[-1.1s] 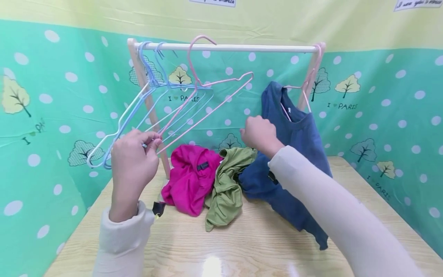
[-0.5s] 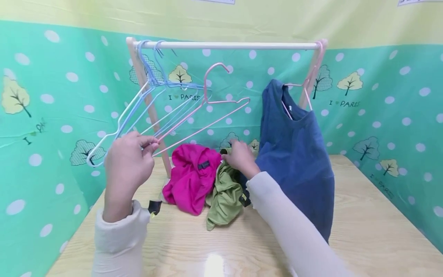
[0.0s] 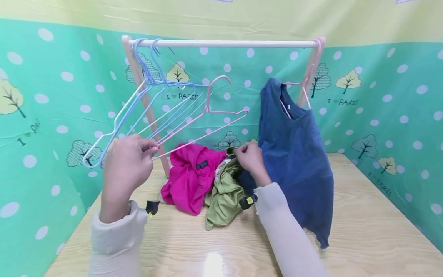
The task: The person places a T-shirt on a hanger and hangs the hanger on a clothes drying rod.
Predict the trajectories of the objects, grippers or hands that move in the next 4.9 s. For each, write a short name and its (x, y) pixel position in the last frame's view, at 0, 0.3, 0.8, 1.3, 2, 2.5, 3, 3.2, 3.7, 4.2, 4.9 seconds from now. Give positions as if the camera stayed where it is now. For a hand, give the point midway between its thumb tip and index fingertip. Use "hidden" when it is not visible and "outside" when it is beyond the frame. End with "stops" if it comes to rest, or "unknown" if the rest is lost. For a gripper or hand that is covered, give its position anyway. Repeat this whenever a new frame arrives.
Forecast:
pink wire hanger: (206, 118) (206, 120) (205, 126) (204, 137) (213, 134) (214, 130) (221, 134) (222, 134) (213, 126) (213, 127) (209, 132)
green T-shirt: (226, 191) (226, 189) (226, 189) (227, 189) (225, 187) stops
left hand: (151, 149) (151, 151) (146, 157) (140, 164) (159, 160) (158, 158) (161, 160) (162, 160) (156, 156) (156, 157) (149, 157)
right hand: (235, 152) (242, 144) (241, 147) (249, 139) (244, 135) (243, 131) (237, 133) (233, 130) (244, 129) (236, 128) (252, 130)

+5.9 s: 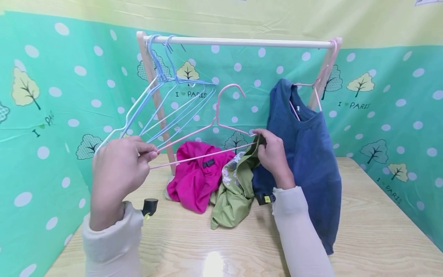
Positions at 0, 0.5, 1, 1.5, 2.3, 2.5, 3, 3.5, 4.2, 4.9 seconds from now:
pink wire hanger: (215, 132) (224, 135) (226, 132) (235, 133) (240, 132) (240, 130) (242, 130) (243, 129) (257, 124) (263, 122)
green T-shirt: (235, 186) (234, 186) (234, 185) (233, 185) (233, 185) (233, 185) (236, 192) (240, 188) (234, 176) (216, 170)
left hand: (151, 155) (162, 156) (165, 155) (179, 156) (195, 147) (213, 153) (238, 172) (239, 180) (225, 171) (190, 154)
right hand: (257, 135) (243, 133) (247, 134) (241, 133) (242, 130) (243, 130) (243, 130) (245, 129) (258, 125) (264, 124)

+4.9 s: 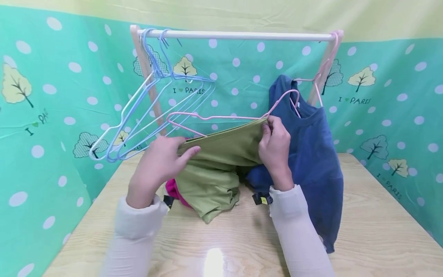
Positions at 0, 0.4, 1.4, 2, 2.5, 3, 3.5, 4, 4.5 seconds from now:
pink wire hanger: (262, 119) (263, 119) (245, 124) (262, 117) (256, 119) (249, 122) (242, 125) (246, 122) (240, 123)
green T-shirt: (215, 168) (209, 165) (207, 168) (206, 155) (202, 159) (198, 164) (202, 170) (202, 165) (206, 166)
left hand: (187, 152) (171, 140) (174, 137) (158, 133) (149, 125) (145, 131) (153, 142) (157, 134) (171, 136)
right hand: (263, 121) (263, 122) (248, 125) (265, 120) (259, 120) (254, 122) (246, 124) (248, 123) (243, 123)

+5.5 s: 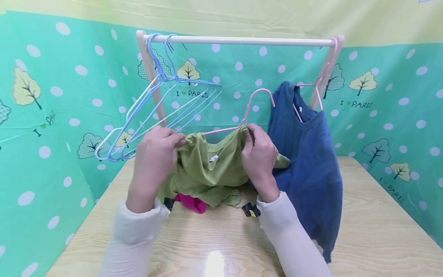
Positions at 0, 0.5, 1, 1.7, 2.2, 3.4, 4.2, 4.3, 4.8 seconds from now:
pink wire hanger: (242, 126) (228, 131) (212, 124) (199, 116) (199, 116) (204, 119) (211, 126) (213, 127) (224, 121)
left hand: (181, 139) (194, 140) (177, 134) (162, 132) (163, 133) (169, 135) (177, 136) (179, 137) (173, 141)
right hand: (243, 128) (230, 132) (236, 128) (260, 127) (259, 132) (247, 131) (234, 141) (237, 141) (246, 134)

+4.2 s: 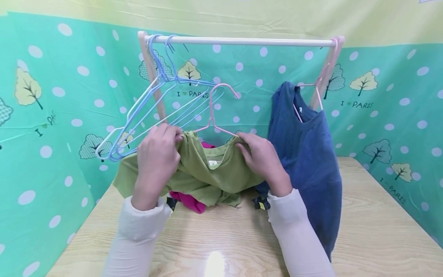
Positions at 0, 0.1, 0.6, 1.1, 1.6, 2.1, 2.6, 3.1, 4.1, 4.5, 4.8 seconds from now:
pink wire hanger: (212, 126) (214, 127) (224, 121) (234, 116) (235, 115) (222, 121) (219, 128) (216, 127) (209, 120) (212, 121) (218, 124)
left hand: (177, 136) (179, 137) (174, 141) (153, 142) (145, 149) (170, 142) (174, 140) (171, 140) (163, 134) (167, 137) (175, 139)
right hand: (235, 141) (237, 141) (246, 134) (254, 131) (256, 130) (245, 133) (243, 146) (242, 143) (257, 137) (255, 137) (245, 134)

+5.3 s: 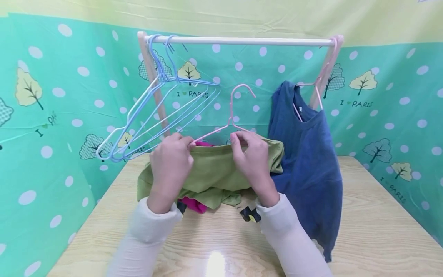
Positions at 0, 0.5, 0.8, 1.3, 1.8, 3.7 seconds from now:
pink wire hanger: (230, 126) (243, 134) (241, 134) (236, 127) (238, 92) hidden
green T-shirt: (213, 173) (221, 176) (220, 177) (213, 173) (221, 159) hidden
left hand: (190, 143) (204, 151) (204, 155) (161, 129) (135, 128) (128, 133)
right hand: (230, 134) (229, 133) (227, 136) (224, 130) (227, 96) unknown

